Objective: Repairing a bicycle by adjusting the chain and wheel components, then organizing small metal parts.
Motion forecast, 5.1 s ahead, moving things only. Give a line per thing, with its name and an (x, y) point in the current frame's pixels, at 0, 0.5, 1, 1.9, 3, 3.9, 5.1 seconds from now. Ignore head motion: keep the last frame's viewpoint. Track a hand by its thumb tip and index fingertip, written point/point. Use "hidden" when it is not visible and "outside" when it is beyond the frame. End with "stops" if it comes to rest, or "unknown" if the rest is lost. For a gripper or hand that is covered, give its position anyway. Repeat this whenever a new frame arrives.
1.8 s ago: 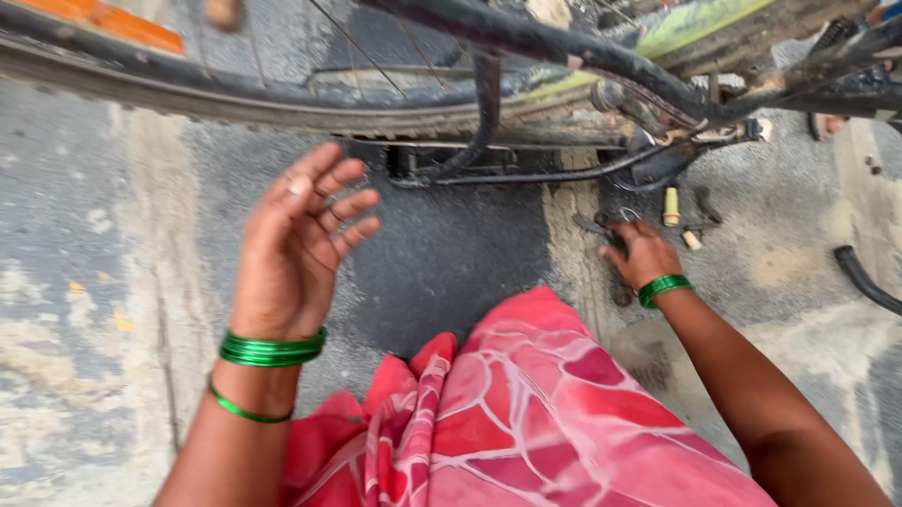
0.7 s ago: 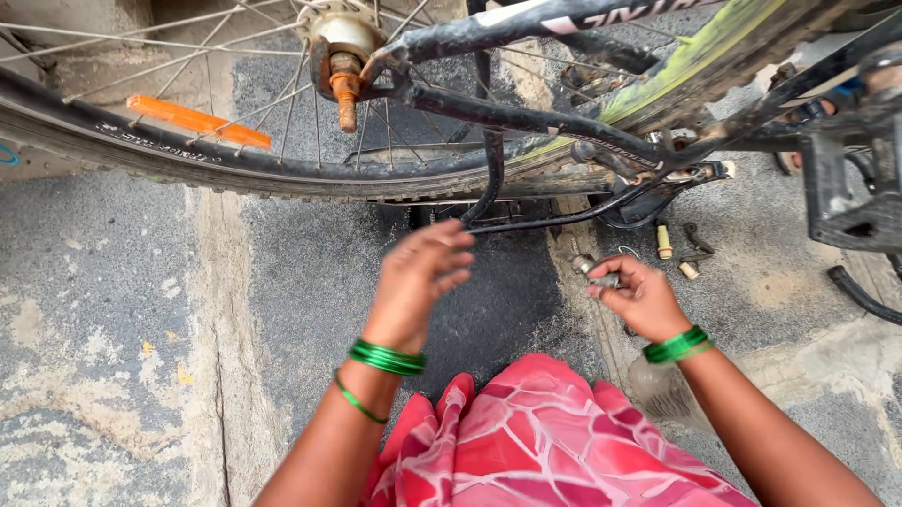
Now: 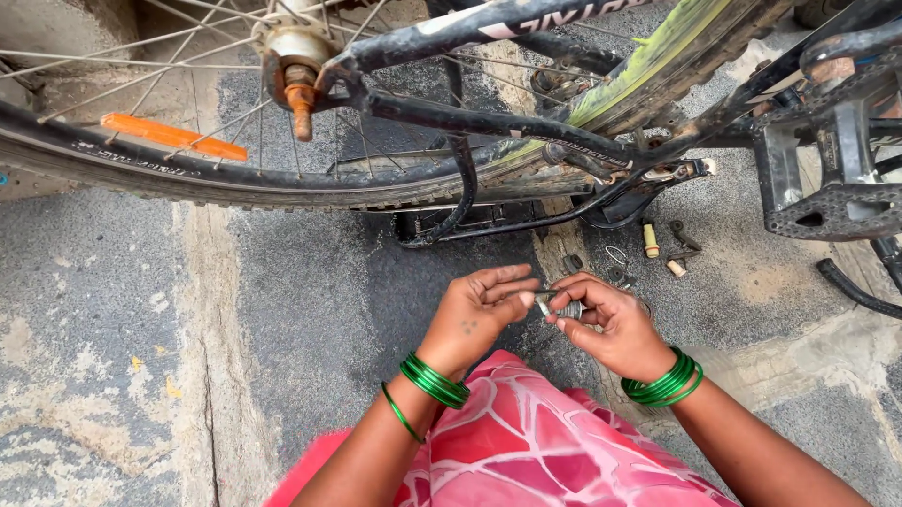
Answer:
dark brake pad with metal stud: (543, 294) (551, 287) (562, 260) (528, 281) (544, 257) (654, 125) (740, 110)
small metal nut with washers: (569, 310) (583, 293) (599, 281) (580, 288) hidden hidden hidden
left hand: (527, 299)/(529, 269) (525, 280)/(531, 271) (529, 256)/(550, 255) (506, 286)/(512, 274) (523, 272)/(527, 253) (574, 236)/(536, 186) (558, 237)/(518, 189)
right hand: (562, 324)/(555, 309) (555, 305)/(557, 279) (603, 257)/(579, 256) (549, 286)/(546, 273) (556, 266)/(565, 250) (666, 148)/(672, 140) (753, 133)/(748, 113)

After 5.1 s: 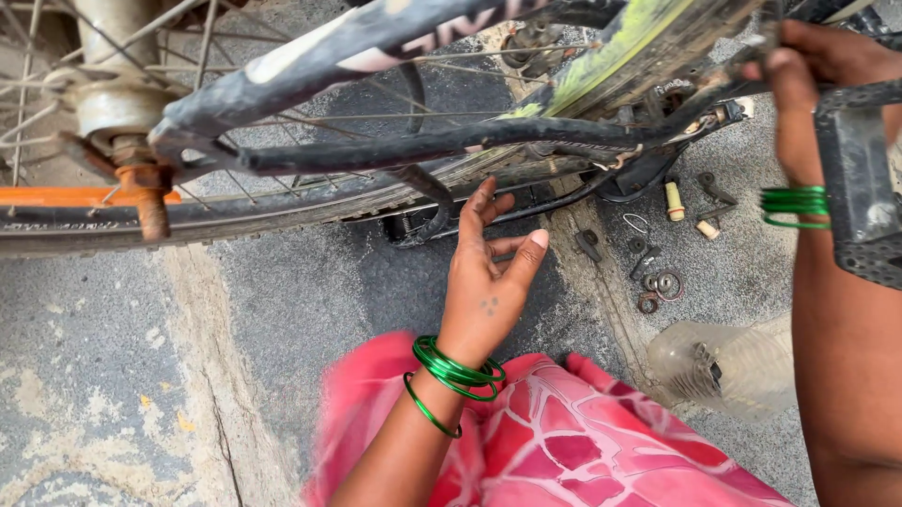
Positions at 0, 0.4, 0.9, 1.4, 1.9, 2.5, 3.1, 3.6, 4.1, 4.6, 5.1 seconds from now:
dark brake pad with metal stud: (769, 31) (737, 103) (752, 80) (723, 53) hidden hidden hidden hidden hidden hidden hidden
left hand: (541, 238)/(489, 179) (534, 242)/(480, 183) (525, 242)/(472, 182) (526, 244)/(476, 189) (524, 246)/(474, 191) (524, 248)/(474, 193) (524, 250)/(475, 193) (524, 253)/(474, 195) (517, 255)/(472, 199) stops
right hand: (789, 61)/(782, 33) (752, 135)/(761, 109) (757, 110)/(767, 90) (724, 60)/(750, 44) (696, 62)/(714, 49) (705, 48)/(717, 41) (678, 79)/(692, 64) (658, 73)/(680, 46) (688, 57)/(682, 59) (678, 68)/(684, 59) (689, 59)/(697, 43)

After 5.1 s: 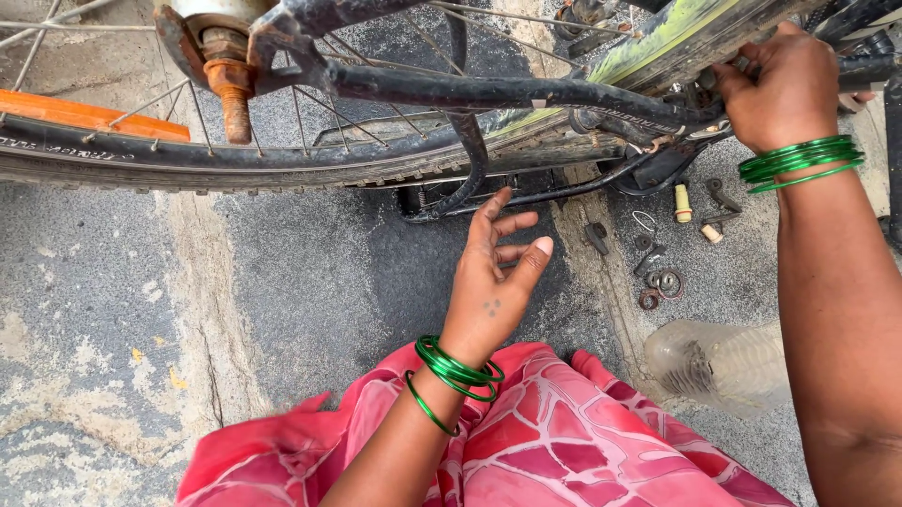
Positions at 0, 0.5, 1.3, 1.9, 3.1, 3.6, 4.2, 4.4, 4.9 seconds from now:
dark brake pad with metal stud: hidden (716, 71) hidden hidden hidden (697, 80) (724, 205) (642, 255) (591, 279)
left hand: (547, 247)/(506, 191) (550, 247)/(510, 190) (562, 245)/(523, 192) (558, 246)/(523, 195) (545, 249)/(503, 195) (543, 251)/(500, 195) (524, 246)/(479, 194) (527, 247)/(482, 194) (508, 253)/(465, 204)
right hand: (728, 75)/(737, 60) (705, 81)/(727, 57) (719, 53)/(698, 51) (693, 65)/(696, 44) (666, 79)/(676, 35) (695, 71)/(703, 62) (729, 217)/(730, 194) (635, 271)/(642, 257) (625, 271)/(613, 265)

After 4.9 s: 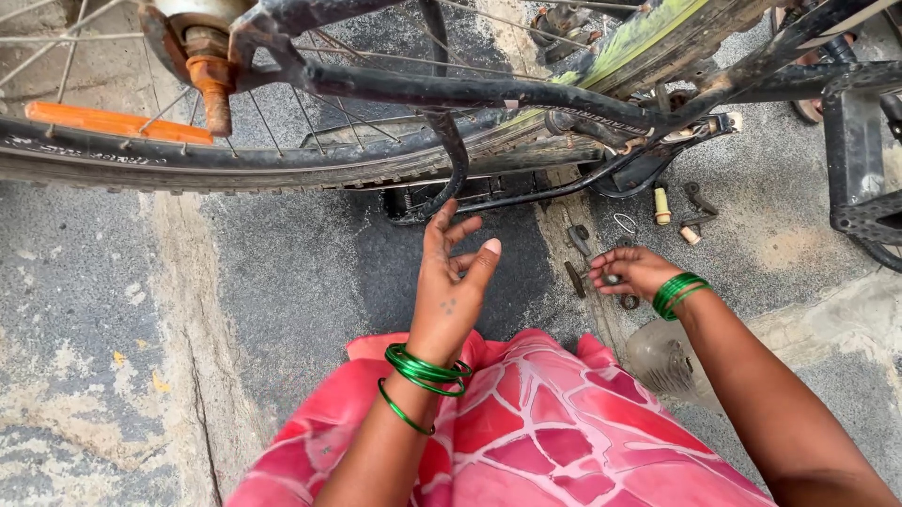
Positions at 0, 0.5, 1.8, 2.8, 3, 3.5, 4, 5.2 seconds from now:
dark brake pad with metal stud: (575, 279) (575, 279) (742, 91) (674, 83) (673, 85) (663, 90) (663, 89) (653, 98)
small metal nut with washers: (612, 277) hidden (622, 240) stops
left hand: (495, 247)/(453, 202) (492, 247)/(451, 200) (475, 230)/(449, 189) (465, 233)/(433, 192) stops
right hand: (608, 271)/(596, 266) (595, 284)/(606, 274) (751, 122)/(777, 113) (689, 78)/(696, 77) (687, 80)/(694, 76) (679, 93)/(687, 70) (681, 76)/(684, 65) (665, 95)/(674, 81)

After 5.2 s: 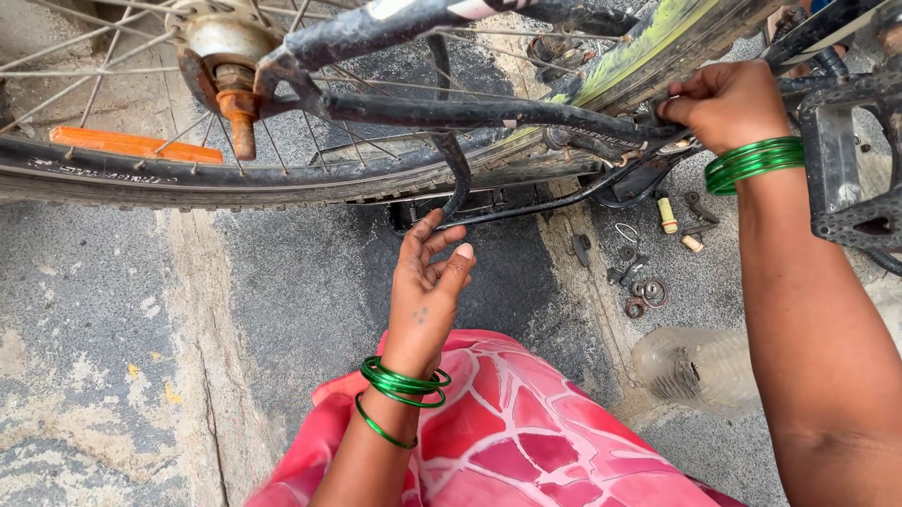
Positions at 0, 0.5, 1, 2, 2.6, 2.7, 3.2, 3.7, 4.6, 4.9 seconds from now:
dark brake pad with metal stud: (654, 111) (658, 115) (662, 92) hidden (672, 100) (670, 101) (668, 97) (668, 96) hidden hidden
small metal nut with washers: (626, 252) (626, 252) (626, 252) hidden (757, 146) hidden hidden hidden hidden hidden
left hand: (466, 250)/(438, 211) (511, 245)/(489, 204) (653, 158)/(657, 124) (669, 158)/(693, 93) (689, 149)/(712, 93) (689, 147)/(707, 93) (680, 146)/(680, 106) (683, 148)/(683, 108) (679, 157)/(684, 117) (682, 155)/(693, 106)
right hand: (665, 109)/(674, 95) (673, 107)/(671, 96) (674, 112)/(661, 88) (621, 252)/(622, 249) (773, 155)/(783, 138) (765, 110)/(782, 92) (702, 73)/(702, 59) (717, 93)/(706, 89) (677, 99)/(704, 58) (680, 95)/(709, 64)

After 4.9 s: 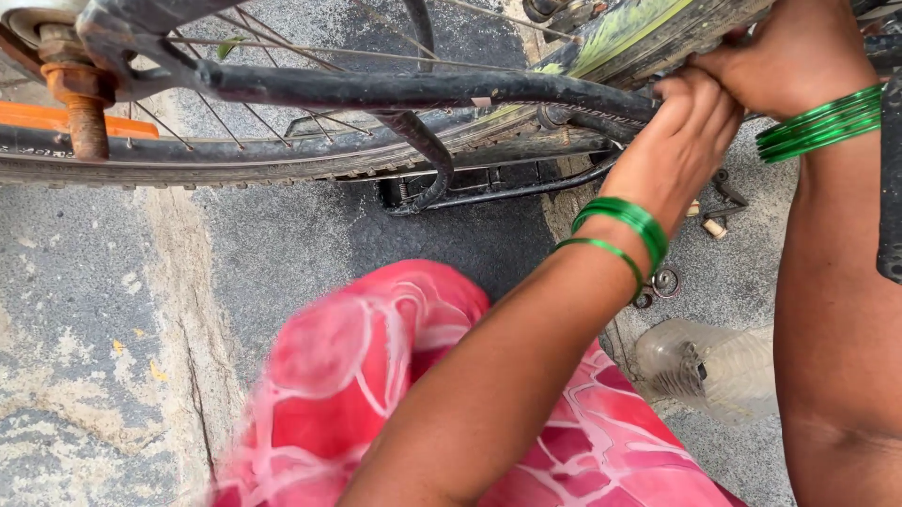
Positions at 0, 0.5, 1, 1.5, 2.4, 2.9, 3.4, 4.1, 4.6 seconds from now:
dark brake pad with metal stud: hidden (686, 72) (688, 69) (670, 72) (663, 49) (655, 60) (653, 63) (664, 65) (669, 66)
left hand: (695, 140)/(711, 80) (628, 181)/(621, 127) (675, 165)/(641, 69) (683, 149)/(682, 121) (655, 180)/(613, 108) (648, 175)/(619, 112) (643, 176)/(625, 119) (633, 189)/(634, 116) (632, 190)/(635, 115)
right hand: (700, 62)/(739, 21) (695, 38)/(690, 20) (715, 49)/(694, 41) (678, 45)/(677, 14) (685, 52)/(680, 17) (660, 39)/outside (661, 52)/(659, 33) (666, 43)/(666, 9) (676, 48)/(680, 29)

